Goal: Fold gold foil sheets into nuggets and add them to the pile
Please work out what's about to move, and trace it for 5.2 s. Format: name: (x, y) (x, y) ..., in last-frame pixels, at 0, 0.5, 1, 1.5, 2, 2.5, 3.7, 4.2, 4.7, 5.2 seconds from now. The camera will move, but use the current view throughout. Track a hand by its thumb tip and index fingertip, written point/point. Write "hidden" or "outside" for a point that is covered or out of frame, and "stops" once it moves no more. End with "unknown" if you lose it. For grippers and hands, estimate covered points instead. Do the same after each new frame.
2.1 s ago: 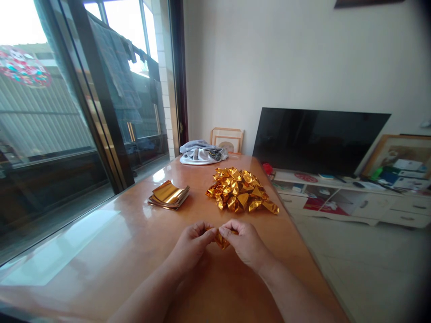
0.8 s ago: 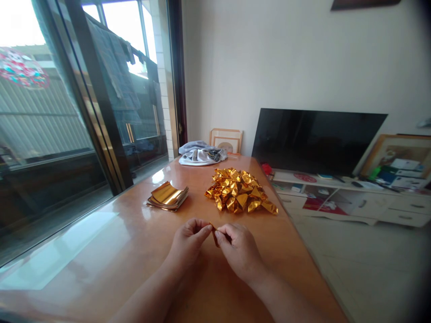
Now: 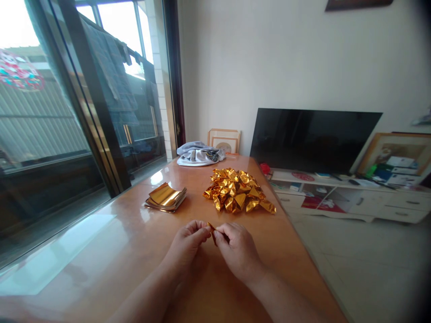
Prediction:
folded gold foil piece: (213, 232) (212, 234) (215, 238) (215, 243) (212, 235) (212, 235) (215, 226) (215, 224) stops
left hand: (212, 229)/(210, 234) (210, 226)/(206, 234) (204, 220)/(206, 227) (210, 226)/(208, 236) (206, 223)/(205, 229) (208, 223)/(207, 233) (204, 220)/(205, 227) (208, 222)/(209, 229) (204, 218)/(205, 226) (208, 222)/(209, 229)
right hand: (218, 234)/(218, 242) (217, 236)/(216, 244) (215, 230)/(214, 238) (215, 232)/(213, 240) (217, 229)/(214, 237) (219, 233)/(214, 239) (223, 228)/(223, 223) (225, 229)/(224, 225) (228, 227)/(230, 221) (228, 228)/(230, 221)

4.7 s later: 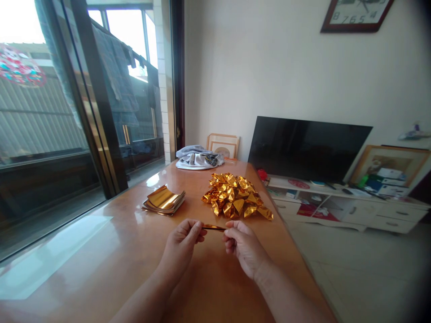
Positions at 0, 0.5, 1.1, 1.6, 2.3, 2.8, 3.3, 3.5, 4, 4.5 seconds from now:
left hand: (204, 223)/(204, 230) (208, 226)/(208, 234) (215, 235)/(212, 236) (209, 234)/(207, 230) (207, 231)/(208, 223) (207, 231)/(208, 223) (207, 231)/(210, 223) (206, 231)/(209, 223) (205, 231)/(207, 220) (204, 233)/(209, 223)
right hand: (227, 232)/(228, 227) (226, 234)/(229, 226) (229, 232)/(229, 229) (228, 232)/(227, 229) (223, 233)/(219, 225) (221, 236)/(215, 226) (221, 237)/(211, 224) (222, 238)/(211, 225) (222, 236)/(212, 222) (221, 235)/(213, 219)

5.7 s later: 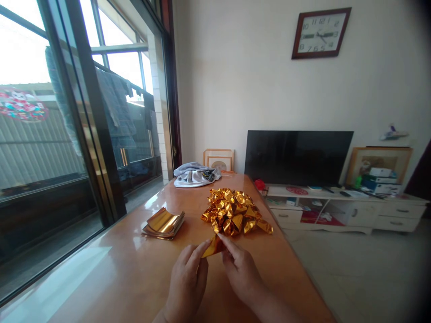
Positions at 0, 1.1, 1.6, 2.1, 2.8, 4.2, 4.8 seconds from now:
left hand: (203, 259)/(210, 243) (203, 254)/(206, 245) (206, 253)/(209, 248) (205, 256)/(210, 251) (205, 257)/(213, 251) (207, 251)/(209, 247) (204, 245)/(208, 254)
right hand: (224, 253)/(217, 234) (223, 258)/(217, 241) (225, 250)/(225, 254) (225, 252)/(226, 253) (225, 252)/(224, 253) (228, 251)/(230, 260) (229, 249)/(227, 248)

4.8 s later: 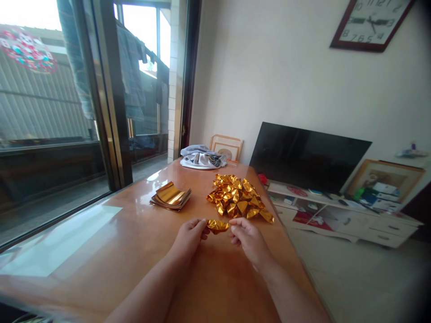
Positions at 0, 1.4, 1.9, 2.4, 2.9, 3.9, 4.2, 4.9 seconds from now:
folded gold foil piece: (218, 226) (212, 237) (211, 235) (212, 230) (212, 230) (214, 226) (218, 230) (226, 241)
left hand: (209, 220)/(211, 229) (211, 220)/(211, 231) (210, 219)/(212, 228) (209, 218)/(213, 223) (207, 217)/(211, 221) (206, 217)/(210, 216) (210, 228)/(211, 219) (211, 244)/(219, 246)
right hand: (232, 227)/(230, 226) (225, 245)/(217, 244) (226, 243)/(219, 244) (226, 241)/(222, 243) (226, 239)/(224, 241) (230, 238)/(226, 240) (235, 238)/(231, 238) (238, 237)/(235, 236)

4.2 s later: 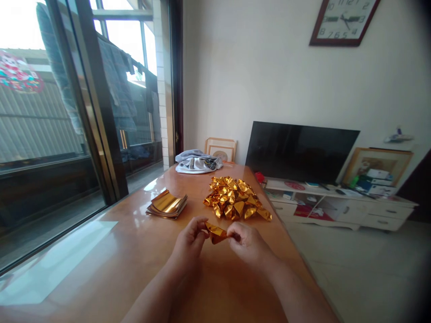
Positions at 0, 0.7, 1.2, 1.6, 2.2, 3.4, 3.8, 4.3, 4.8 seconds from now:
folded gold foil piece: (216, 233) (225, 244) (216, 243) (215, 246) (215, 247) (208, 240) (210, 241) (210, 235) (210, 239)
left hand: (207, 233)/(208, 223) (209, 249)/(217, 250) (204, 246)/(211, 244) (202, 249)/(209, 248) (199, 252)/(206, 250) (197, 237)/(196, 240) (199, 239)/(199, 238) (201, 235)/(202, 237) (202, 238)/(202, 242)
right hand: (233, 240)/(229, 241) (237, 239)/(234, 238) (232, 242)/(227, 244) (232, 243)/(226, 246) (231, 244)/(226, 247) (226, 244)/(218, 240) (223, 242)/(225, 250) (225, 238)/(223, 244) (223, 239)/(221, 248)

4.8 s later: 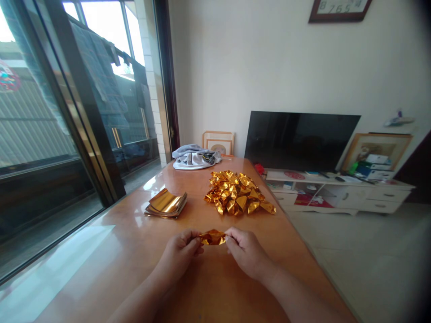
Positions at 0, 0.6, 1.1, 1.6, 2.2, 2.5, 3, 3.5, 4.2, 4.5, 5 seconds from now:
folded gold foil piece: (213, 238) (212, 239) (212, 241) (209, 233) (204, 224) (203, 224) (210, 225) (209, 226) (204, 220) (202, 220) (207, 225)
left hand: (205, 238)/(206, 242) (205, 241)/(206, 240) (204, 238)/(209, 239) (200, 234)/(205, 235) (196, 229)/(201, 228) (198, 227)/(202, 228) (202, 230)/(206, 229) (203, 231)/(208, 231) (198, 225)/(202, 226) (196, 223)/(200, 225) (198, 229)/(202, 229)
right hand: (227, 238)/(225, 247) (226, 239)/(226, 249) (226, 239)/(228, 251) (228, 229)/(226, 240) (224, 236)/(228, 242) (223, 237)/(225, 236) (216, 217)/(220, 223) (210, 217)/(217, 225) (215, 215)/(218, 222) (213, 221)/(217, 226) (215, 219)/(220, 223)

